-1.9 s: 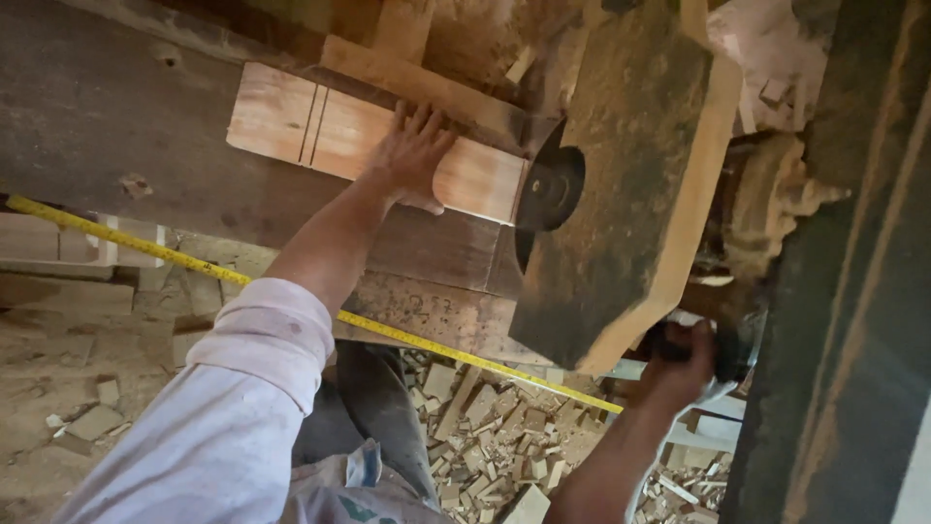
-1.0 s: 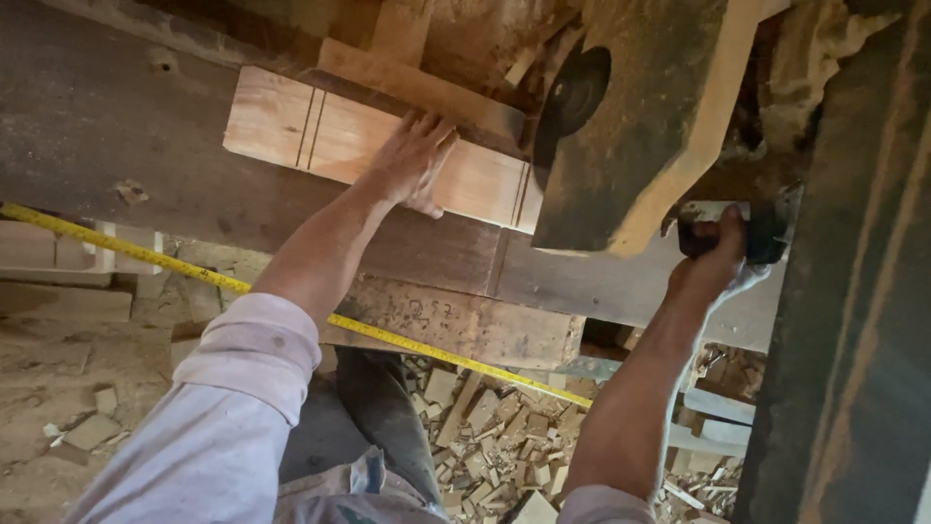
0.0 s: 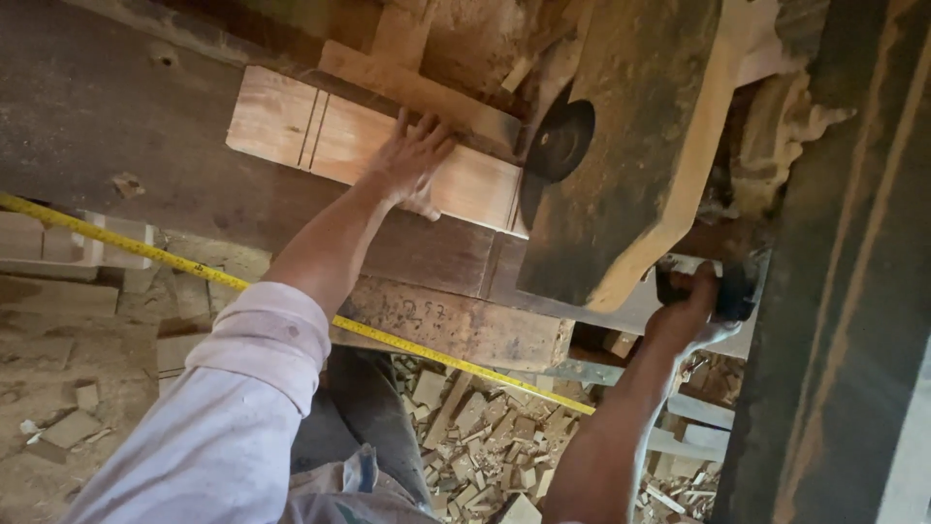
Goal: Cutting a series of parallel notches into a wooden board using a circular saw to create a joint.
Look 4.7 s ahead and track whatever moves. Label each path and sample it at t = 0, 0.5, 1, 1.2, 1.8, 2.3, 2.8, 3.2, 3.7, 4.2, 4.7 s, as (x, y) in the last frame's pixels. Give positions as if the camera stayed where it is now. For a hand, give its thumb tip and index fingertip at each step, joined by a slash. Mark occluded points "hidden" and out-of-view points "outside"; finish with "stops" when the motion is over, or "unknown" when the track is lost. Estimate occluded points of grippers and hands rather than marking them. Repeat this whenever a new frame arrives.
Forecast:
sliding circular saw with wooden guard: (644, 146) (630, 224) (639, 169) (646, 123) (650, 106) (641, 146) (627, 228) (637, 181) (651, 108) (642, 160) (623, 236)
left hand: (432, 192)/(454, 149) (434, 222)/(456, 144) (434, 222)/(459, 148) (433, 222)/(454, 146) (435, 181)/(456, 145) (431, 194)/(454, 152) (443, 225)/(463, 140) (434, 227)/(461, 148) (437, 220)/(458, 146) (430, 203)/(455, 154) (440, 227)/(457, 145)
right hand: (712, 259)/(705, 277) (681, 358)/(666, 379) (711, 288)/(692, 307) (725, 231)/(704, 254) (721, 215)/(715, 234) (709, 262)/(694, 281) (680, 368)/(668, 377) (701, 306)/(685, 321) (718, 217)/(720, 234) (715, 279)/(698, 293) (675, 371)/(671, 378)

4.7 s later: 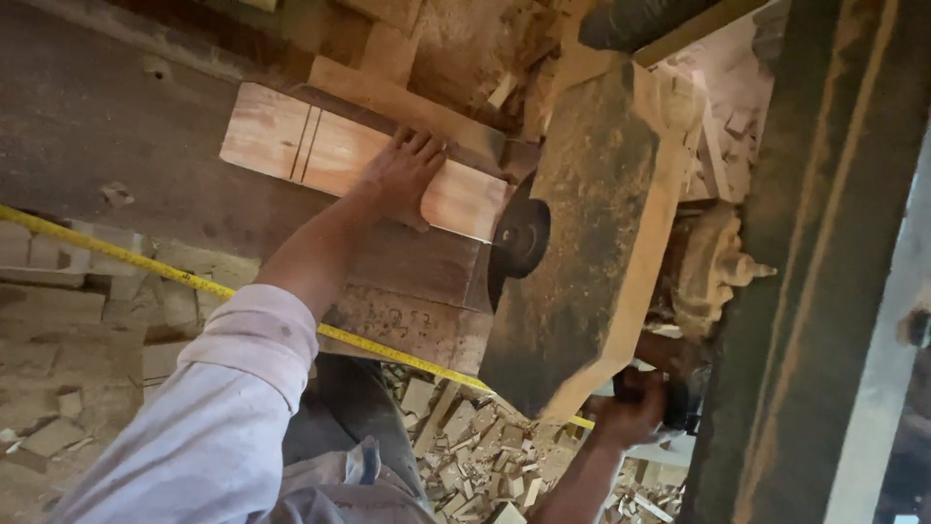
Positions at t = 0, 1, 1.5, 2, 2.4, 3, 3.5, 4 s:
light wooden board with notches: (380, 166) (367, 261) (384, 217) (397, 174) (398, 175) (392, 175) (390, 174) (385, 166)
sliding circular saw with wooden guard: (605, 243) (625, 130) (630, 116) (635, 98) (632, 124) (630, 145) (617, 189) (604, 237)
left hand: (428, 233)/(445, 154) (414, 304)/(420, 242) (422, 241)/(415, 190) (433, 235)/(437, 159) (429, 192)/(452, 166) (433, 226)/(451, 165) (428, 195)/(453, 166) (429, 232)/(445, 159)
right hand: (654, 374)/(651, 381) (695, 179)/(698, 193) (705, 161)/(705, 180) (714, 174)/(702, 195) (702, 219)/(693, 239) (695, 250)/(682, 265) (674, 300)/(662, 312) (668, 358)/(653, 377)

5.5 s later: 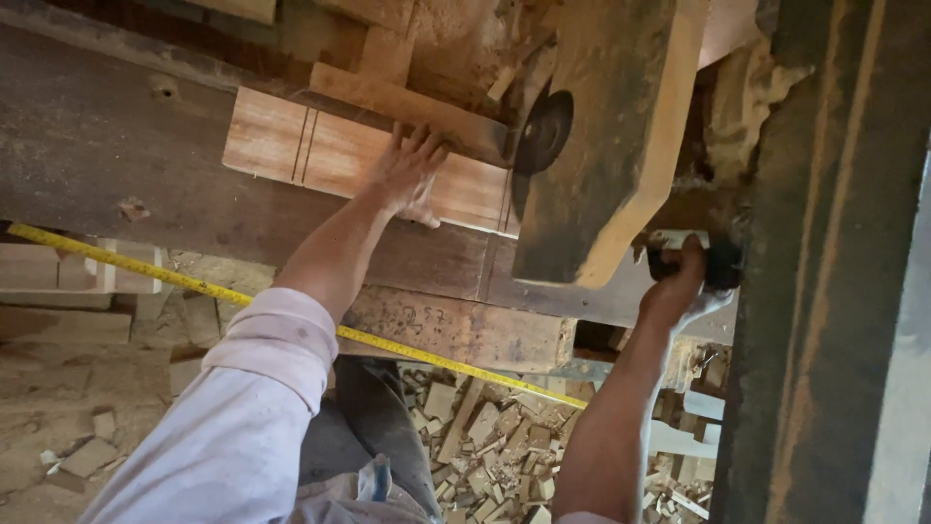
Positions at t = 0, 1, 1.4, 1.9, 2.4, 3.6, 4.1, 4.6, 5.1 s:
sliding circular saw with wooden guard: (618, 135) (613, 175) (627, 98) (626, 93) (621, 109) (614, 168) (624, 91) (616, 125) (608, 213)
left hand: (435, 208)/(448, 154) (438, 218)/(453, 151) (434, 171)/(455, 145) (429, 173)/(450, 149) (435, 225)/(446, 151) (429, 219)/(448, 153) (426, 182)/(449, 151) (435, 182)/(449, 156) (438, 229)/(448, 152)
right hand: (698, 236)/(682, 254) (691, 278)/(677, 291) (703, 193)/(694, 208) (704, 189)/(692, 207) (698, 210)/(692, 224) (702, 270)/(701, 292) (701, 186)/(695, 208) (696, 224)/(689, 243) (687, 329)/(677, 345)

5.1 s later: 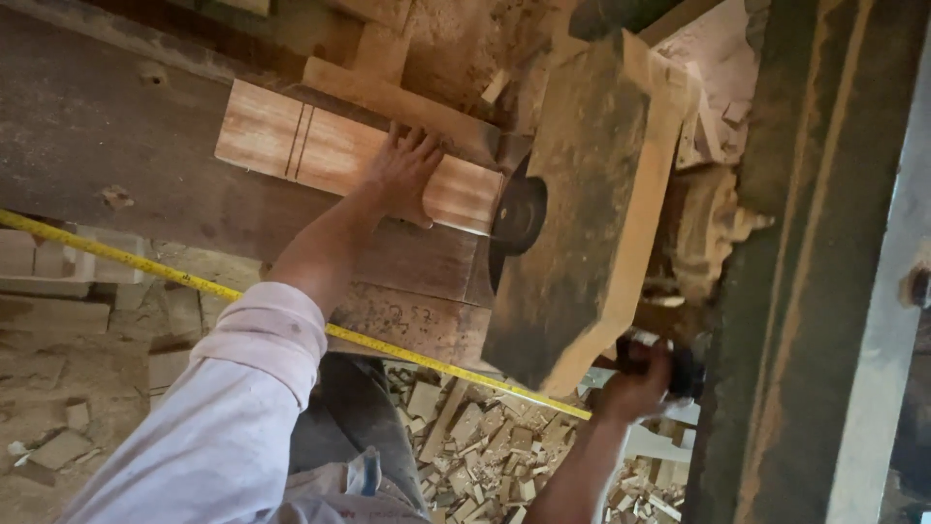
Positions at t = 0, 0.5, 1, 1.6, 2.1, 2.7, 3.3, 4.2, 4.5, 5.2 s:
light wooden board with notches: (378, 164) (379, 164) (381, 164) (379, 166) (378, 166) (390, 176) (294, 349) (293, 357) (329, 341) (381, 230)
sliding circular saw with wooden guard: (596, 221) (608, 166) (615, 109) (599, 192) (597, 210) (641, 87) stops
left hand: (429, 230)/(441, 154) (429, 208)/(447, 153) (426, 187)/(448, 151) (431, 216)/(444, 153) (426, 229)/(442, 160) (427, 199)/(445, 169) (296, 396)/(273, 323) (270, 335)/(273, 333) (291, 315)/(312, 305) (403, 299)/(403, 254)
right hand: (669, 337)/(659, 352) (673, 279)/(660, 293) (684, 213)/(670, 237) (667, 307)/(657, 320) (664, 333)/(645, 347) (693, 170)/(673, 195) (552, 260)/(573, 259) (388, 464)/(353, 484) (402, 480)/(436, 438) (537, 282)/(543, 277)

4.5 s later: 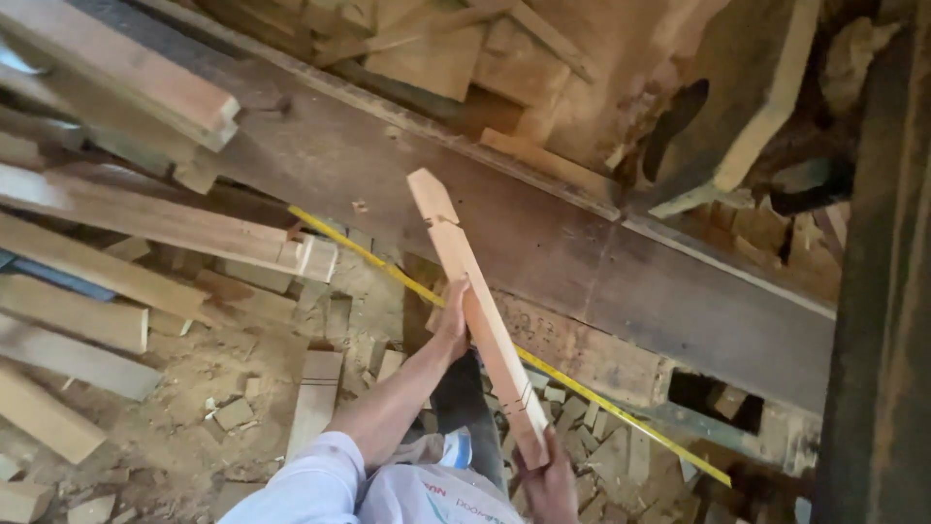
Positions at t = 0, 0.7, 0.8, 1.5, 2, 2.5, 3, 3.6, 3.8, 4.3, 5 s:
light wooden board with notches: (480, 314) (525, 241) (527, 238) (545, 205) (551, 193) (547, 195) (542, 193) (539, 194) stops
sliding circular saw with wooden guard: (738, 99) (738, 99) (738, 99) (758, 112) (753, 113) (747, 128) (742, 120) (734, 144) (730, 154) (719, 179) (731, 121)
left hand: (468, 279)/(474, 282) (537, 295)/(542, 258) (545, 285)/(549, 237) (564, 248)/(582, 183) (571, 205)/(593, 187) (567, 208)/(591, 188) (569, 212)/(587, 187) (560, 206)/(583, 193) (564, 208)/(580, 193) (560, 240)/(577, 188) (562, 219)/(585, 183)
right hand: (521, 452)/(550, 426) (652, 298)/(657, 298) (653, 308)/(654, 305) (814, 167)/(830, 180) (813, 195)/(823, 209) (818, 224)/(814, 239) (810, 224)/(814, 236) (805, 261)/(803, 276) (797, 280)/(788, 291) (786, 332)/(781, 348) (806, 227)/(801, 242)

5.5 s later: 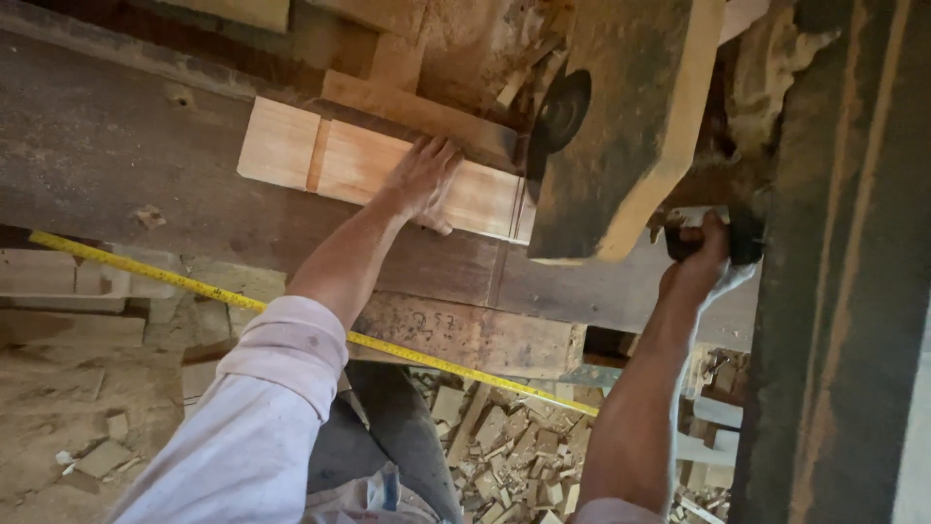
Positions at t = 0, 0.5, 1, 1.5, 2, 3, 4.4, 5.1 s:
sliding circular saw with wooden guard: (637, 115) (628, 177) (624, 207) (641, 106) (634, 126) (627, 181) (619, 221) (632, 138)
left hand: (444, 231)/(461, 159) (443, 213)/(465, 161) (444, 236)/(463, 162) (440, 189)/(467, 161) (441, 196)/(466, 160) (449, 240)/(467, 160) (448, 238)/(462, 164) (454, 199)/(474, 164)
right hand: (720, 207)/(714, 222) (706, 286)/(699, 300) (701, 329)/(695, 349) (722, 202)/(710, 224) (722, 229)/(706, 245) (706, 295)/(706, 314) (696, 344)/(682, 359) (715, 240)/(698, 253)

